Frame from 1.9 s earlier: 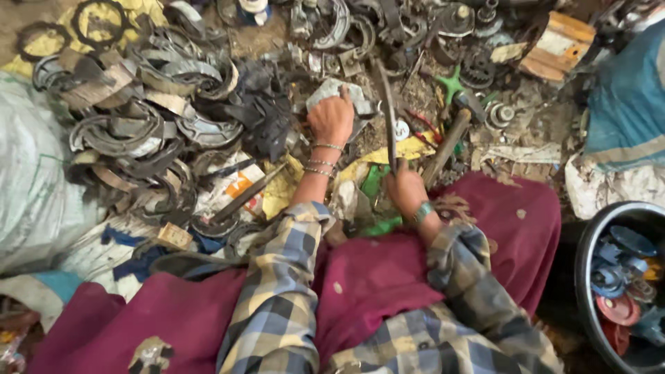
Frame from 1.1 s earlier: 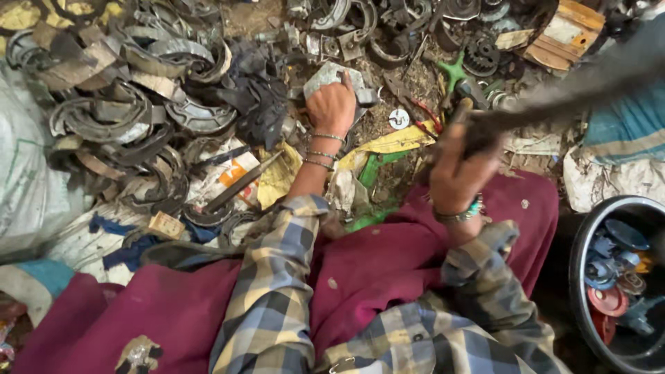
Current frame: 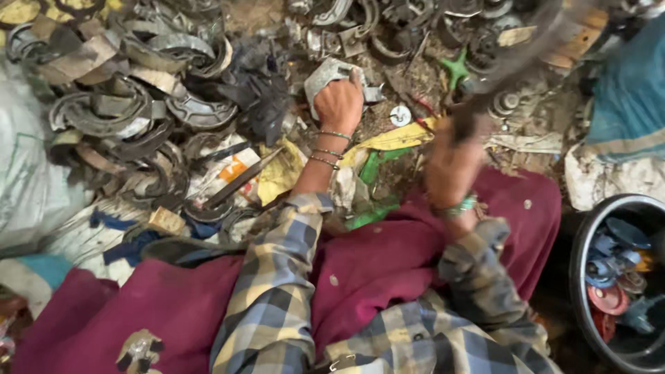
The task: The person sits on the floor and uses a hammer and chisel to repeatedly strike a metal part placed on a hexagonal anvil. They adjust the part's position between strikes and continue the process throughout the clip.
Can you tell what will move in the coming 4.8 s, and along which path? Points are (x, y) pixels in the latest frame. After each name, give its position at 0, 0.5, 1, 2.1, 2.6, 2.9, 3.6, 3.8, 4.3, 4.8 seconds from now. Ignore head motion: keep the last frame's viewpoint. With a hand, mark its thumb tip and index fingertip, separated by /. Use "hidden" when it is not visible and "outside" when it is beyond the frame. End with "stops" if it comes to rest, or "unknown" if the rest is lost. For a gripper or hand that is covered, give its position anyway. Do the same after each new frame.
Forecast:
long curved metal blade: (514, 62) (437, 64) (404, 70) (386, 85) (393, 84) (528, 63) (580, 136) (379, 86) (469, 77) (578, 133)
right hand: (443, 129)/(452, 122) (413, 136)/(428, 122) (401, 139)/(413, 127) (392, 143)/(400, 131) (405, 132)/(416, 122) (453, 126)/(470, 110) (485, 126)/(509, 113) (391, 133)/(405, 119) (423, 129)/(435, 120) (485, 115)/(504, 107)

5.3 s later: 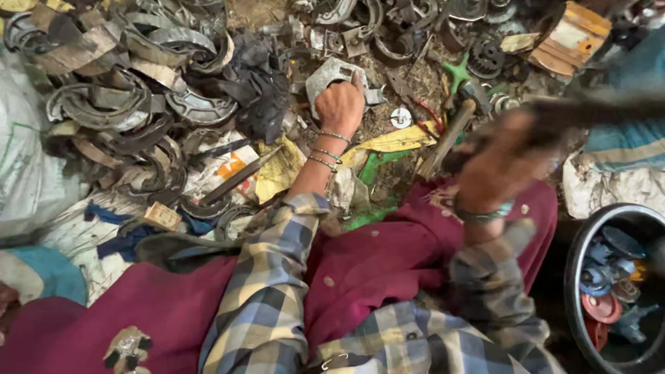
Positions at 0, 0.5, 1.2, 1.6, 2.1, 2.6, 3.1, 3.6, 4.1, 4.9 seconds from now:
long curved metal blade: (582, 112) (454, 63) (564, 92) (409, 101) (403, 100) (394, 94) (396, 84) (363, 97) (364, 95) (399, 70)
small metal part: (356, 77) (358, 74) (351, 74) (342, 71) (342, 77) hidden hidden hidden hidden (329, 84)
left hand: (359, 73)/(349, 100) (362, 70)/(351, 95) (354, 72)/(344, 98) (346, 69)/(335, 97) (341, 78)/(330, 100) (323, 63)/(310, 93) (311, 63)/(303, 90) (315, 71)/(309, 86) (357, 99)/(341, 79) (337, 92)/(338, 74)
right hand: (502, 125)/(514, 110) (425, 131)/(438, 120) (479, 127)/(490, 115) (395, 143)/(405, 138) (400, 136)/(414, 117) (371, 137)/(381, 136) (379, 144)/(393, 132) (370, 160)/(378, 145) (367, 156)/(377, 144) (383, 139)/(394, 127)

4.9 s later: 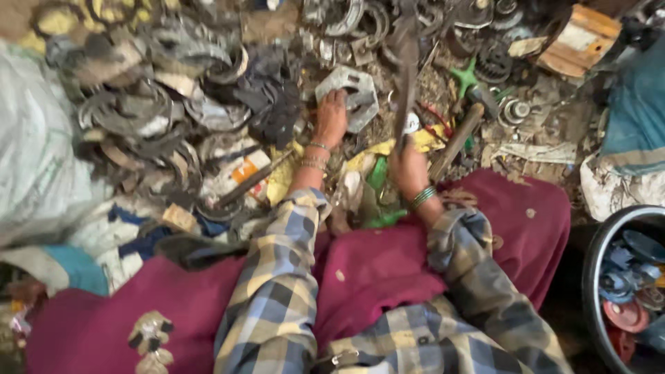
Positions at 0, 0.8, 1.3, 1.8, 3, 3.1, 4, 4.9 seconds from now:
long curved metal blade: (407, 78) (558, 113) (539, 69) (441, 66) (492, 59) (571, 87) (396, 81) (571, 124)
left hand: (347, 101)/(347, 84) (348, 107)/(348, 92) (347, 103)/(348, 89) (354, 98)/(354, 91) (353, 103)/(354, 93) (351, 106)/(353, 96) (353, 98)/(355, 91) (352, 108)/(354, 97)
right hand: (392, 146)/(404, 134) (469, 119)/(485, 106) (471, 103)/(479, 93) (417, 123)/(440, 104) (448, 106)/(472, 92) (495, 100)/(523, 82) (397, 144)/(409, 127) (469, 109)/(493, 99)

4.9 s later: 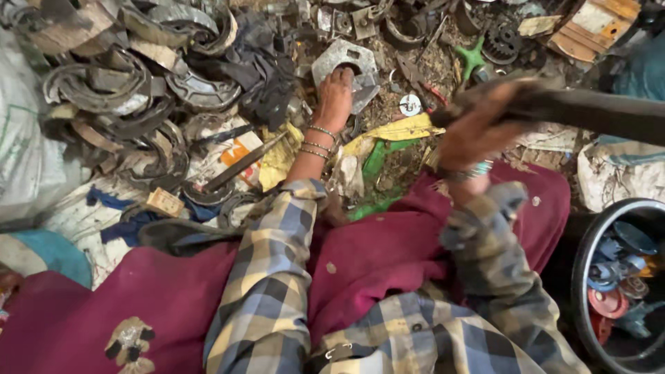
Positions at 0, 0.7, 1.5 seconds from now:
long curved metal blade: (582, 109) (376, 73) (441, 38)
right hand: (475, 89)/(502, 78) (394, 117)/(396, 104) (413, 106)/(435, 92)

